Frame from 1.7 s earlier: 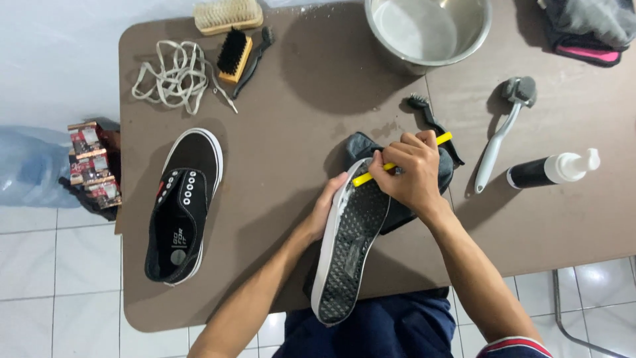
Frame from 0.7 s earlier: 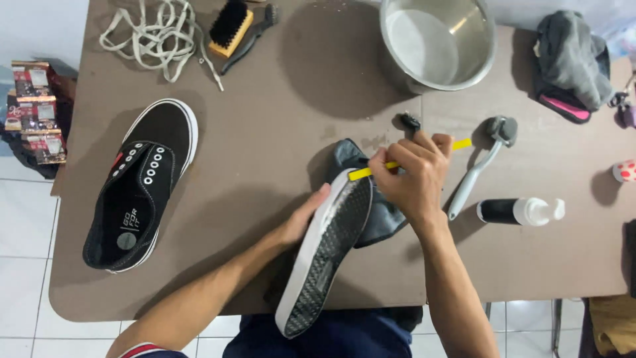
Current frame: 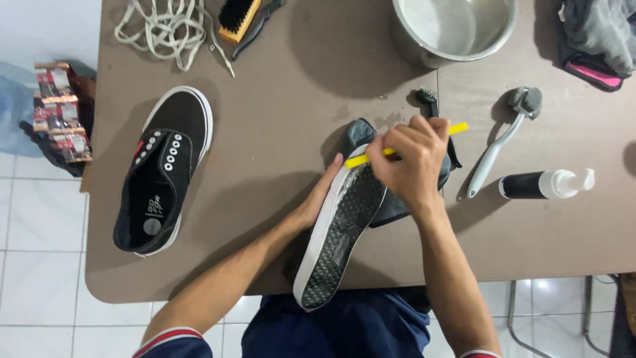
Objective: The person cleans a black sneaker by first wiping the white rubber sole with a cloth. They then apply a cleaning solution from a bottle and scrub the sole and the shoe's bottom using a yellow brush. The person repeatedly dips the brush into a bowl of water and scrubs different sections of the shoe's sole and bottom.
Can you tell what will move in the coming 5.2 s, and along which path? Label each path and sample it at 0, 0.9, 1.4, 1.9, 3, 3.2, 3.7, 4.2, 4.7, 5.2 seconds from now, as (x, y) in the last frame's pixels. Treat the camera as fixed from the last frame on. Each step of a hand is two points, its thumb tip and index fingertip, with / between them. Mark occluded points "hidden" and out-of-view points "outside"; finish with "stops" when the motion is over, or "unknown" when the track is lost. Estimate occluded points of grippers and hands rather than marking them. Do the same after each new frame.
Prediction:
black sneaker with white sole: (338, 231) (333, 230) (332, 229) (327, 209) (329, 207) (328, 205) (325, 213) (328, 208) (326, 209) (321, 209)
yellow brush: (405, 146) (404, 147) (393, 160) (398, 127) (410, 108) (387, 133) (408, 117) (407, 111) (395, 122) (377, 152)
left hand: (350, 153)/(359, 150) (341, 146)/(358, 170) (352, 143)/(361, 171) (344, 126)/(357, 147) (339, 132)/(347, 159) (350, 128)/(355, 163) (333, 138)/(340, 154) (353, 130)/(356, 163) (343, 132)/(345, 167) (338, 137)/(338, 165)
right hand: (381, 137)/(389, 160) (371, 138)/(383, 153) (366, 150)/(380, 169) (375, 115)/(384, 139) (375, 106)/(388, 125) (361, 123)/(374, 142) (378, 109)/(387, 130) (367, 109)/(380, 130) (355, 121)/(371, 140) (340, 153)/(357, 166)

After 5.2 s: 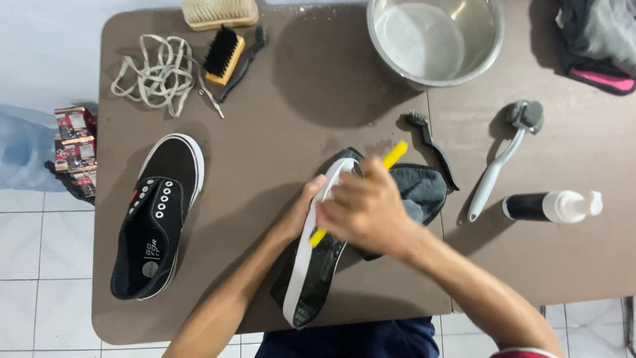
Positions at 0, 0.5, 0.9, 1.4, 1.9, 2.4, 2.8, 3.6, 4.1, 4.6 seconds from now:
yellow brush: (358, 194) (354, 203) (373, 173) (370, 177) (396, 154) (379, 177) (397, 157) (376, 171) (402, 208) (373, 167)
dark gray cloth with pink lining: (400, 199) (400, 199) (400, 199) (400, 199) (400, 199) (400, 199) (400, 199) (400, 199) (383, 210) (349, 169)
left hand: (326, 172)/(330, 198) (333, 172)/(329, 198) (324, 171)/(331, 199) (324, 174)/(335, 187) (325, 176)/(339, 195) (326, 178)/(341, 196) (326, 172)/(339, 194) (325, 177)/(338, 186) (319, 171)/(338, 187) (331, 190)/(345, 195)
right hand: (319, 199)/(340, 208) (313, 204)/(336, 216) (337, 173)/(357, 183) (345, 163)/(358, 182) (367, 146)/(373, 168) (360, 162)/(367, 185) (369, 150)/(376, 175) (349, 159)/(360, 179) (372, 218)/(394, 196) (356, 176)/(355, 160)

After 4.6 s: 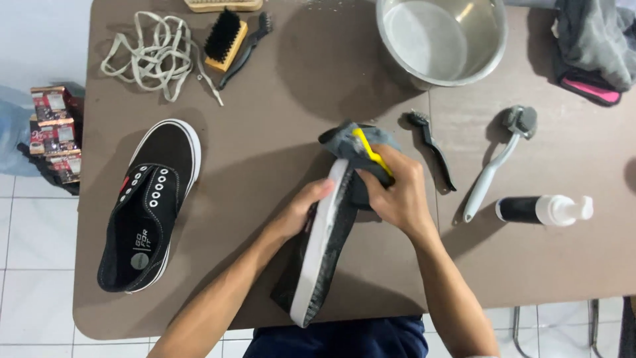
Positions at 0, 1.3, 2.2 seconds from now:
yellow brush: (381, 162) (350, 265) (428, 197)
dark gray cloth with pink lining: (364, 162) (353, 210) (392, 206)
left hand: (334, 183)/(346, 189) (335, 183)/(352, 188) (322, 176)/(338, 201)
right hand: (362, 170)/(363, 154) (329, 269)/(326, 261) (413, 204)/(407, 184)

